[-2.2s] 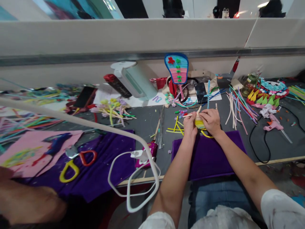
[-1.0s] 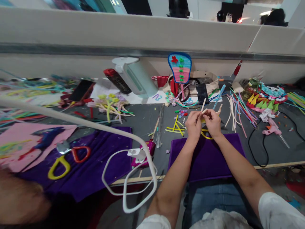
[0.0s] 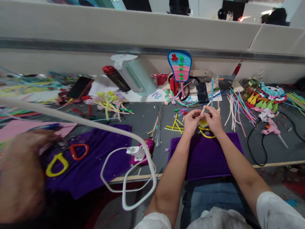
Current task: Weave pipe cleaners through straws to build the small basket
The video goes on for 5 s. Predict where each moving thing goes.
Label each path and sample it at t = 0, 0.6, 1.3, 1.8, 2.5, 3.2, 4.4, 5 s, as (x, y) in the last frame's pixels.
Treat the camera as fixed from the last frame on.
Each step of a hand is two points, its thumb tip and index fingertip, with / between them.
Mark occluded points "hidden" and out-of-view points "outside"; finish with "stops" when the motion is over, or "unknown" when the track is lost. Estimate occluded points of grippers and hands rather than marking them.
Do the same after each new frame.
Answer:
yellow and cream woven pipe cleaner basket piece: (203, 120) (204, 119) (204, 120) (205, 121) (202, 122) (207, 125) (200, 113) (212, 115)
left hand: (205, 116)/(202, 113) (204, 114)/(201, 112) (204, 113)/(201, 111) (203, 112)/(201, 111) (197, 112)/(196, 112) (205, 113)/(205, 113) unknown
right hand: (205, 114)/(203, 108) (208, 110)/(206, 110) (207, 111)/(203, 109) (208, 109)/(213, 103) (205, 115)/(204, 117) (208, 111)/(206, 113) (213, 108)/(208, 109) (224, 107)/(220, 109)

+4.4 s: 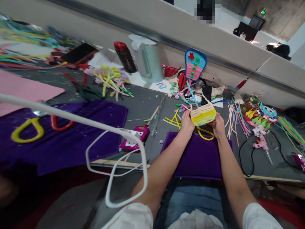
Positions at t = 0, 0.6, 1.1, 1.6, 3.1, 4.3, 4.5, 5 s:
yellow and cream woven pipe cleaner basket piece: (203, 115) (213, 120) (211, 123) (206, 126) (205, 115) (210, 113) (211, 112) (214, 111)
right hand: (218, 113)/(211, 113) (226, 115)/(222, 116) (220, 116)/(221, 113) (208, 121)/(205, 121) (214, 116)/(217, 115) (212, 118)/(214, 119) (212, 117)/(215, 118) (218, 116)/(218, 115)

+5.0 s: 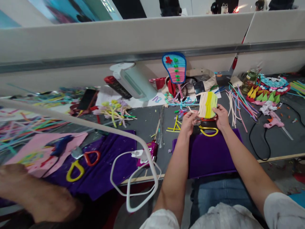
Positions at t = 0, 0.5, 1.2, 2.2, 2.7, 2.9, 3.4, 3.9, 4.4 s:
yellow and cream woven pipe cleaner basket piece: (207, 105) (209, 104) (211, 102) (213, 100) (213, 101) (212, 101) (210, 98) (211, 100) (210, 101)
left hand: (198, 113)/(197, 112) (199, 115)/(199, 113) (202, 116)/(198, 114) (206, 115)/(201, 116) (207, 115)/(205, 115) (206, 115)/(204, 114) (206, 114)/(202, 115) (205, 115)/(203, 114) (204, 114)/(202, 112)
right hand: (213, 108)/(214, 107) (214, 108)/(215, 106) (211, 108)/(213, 106) (206, 111)/(209, 107) (207, 111)/(209, 107) (207, 111)/(209, 108) (205, 112)/(207, 109) stops

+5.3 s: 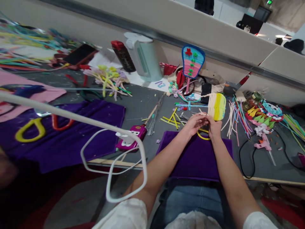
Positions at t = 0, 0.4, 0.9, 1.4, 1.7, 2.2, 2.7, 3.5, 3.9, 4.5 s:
left hand: (205, 116)/(205, 115) (206, 115)/(204, 115) (209, 122)/(208, 119) (208, 120)/(208, 118) (208, 119)/(209, 118) (205, 116)/(201, 119) (206, 115)/(204, 121) (204, 114)/(204, 115) (202, 115)/(202, 117) (205, 119)/(203, 119)

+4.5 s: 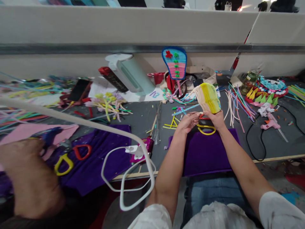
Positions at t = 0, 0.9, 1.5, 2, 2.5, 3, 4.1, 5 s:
yellow and cream woven pipe cleaner basket piece: (208, 99) (212, 99) (207, 100) (210, 100) (208, 98) (211, 101) (210, 98) (202, 103)
left hand: (201, 115)/(200, 115) (200, 111)/(198, 113) (197, 110)/(197, 112) (198, 109)/(198, 111) (199, 114)/(199, 112) (200, 112)/(199, 112) (197, 110)/(197, 110) (194, 113)/(195, 112)

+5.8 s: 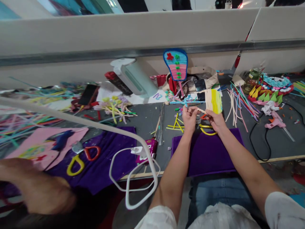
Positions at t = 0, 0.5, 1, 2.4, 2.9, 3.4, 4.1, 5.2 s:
yellow and cream woven pipe cleaner basket piece: (213, 102) (216, 99) (207, 102) (210, 105) (209, 100) (209, 118) (206, 119) (203, 121)
left hand: (199, 109)/(191, 105) (200, 110)/(198, 111) (198, 110)/(197, 112) (196, 108)/(194, 111) (199, 109)/(199, 109) (200, 112)/(200, 109) (201, 111)/(198, 108) (203, 113)/(200, 111)
right hand: (206, 111)/(208, 109) (207, 109)/(209, 108) (202, 114)/(205, 112) (203, 112)/(205, 112) (204, 110)/(207, 107) (215, 109)/(215, 106) (212, 109)/(213, 108) (204, 113)/(204, 113)

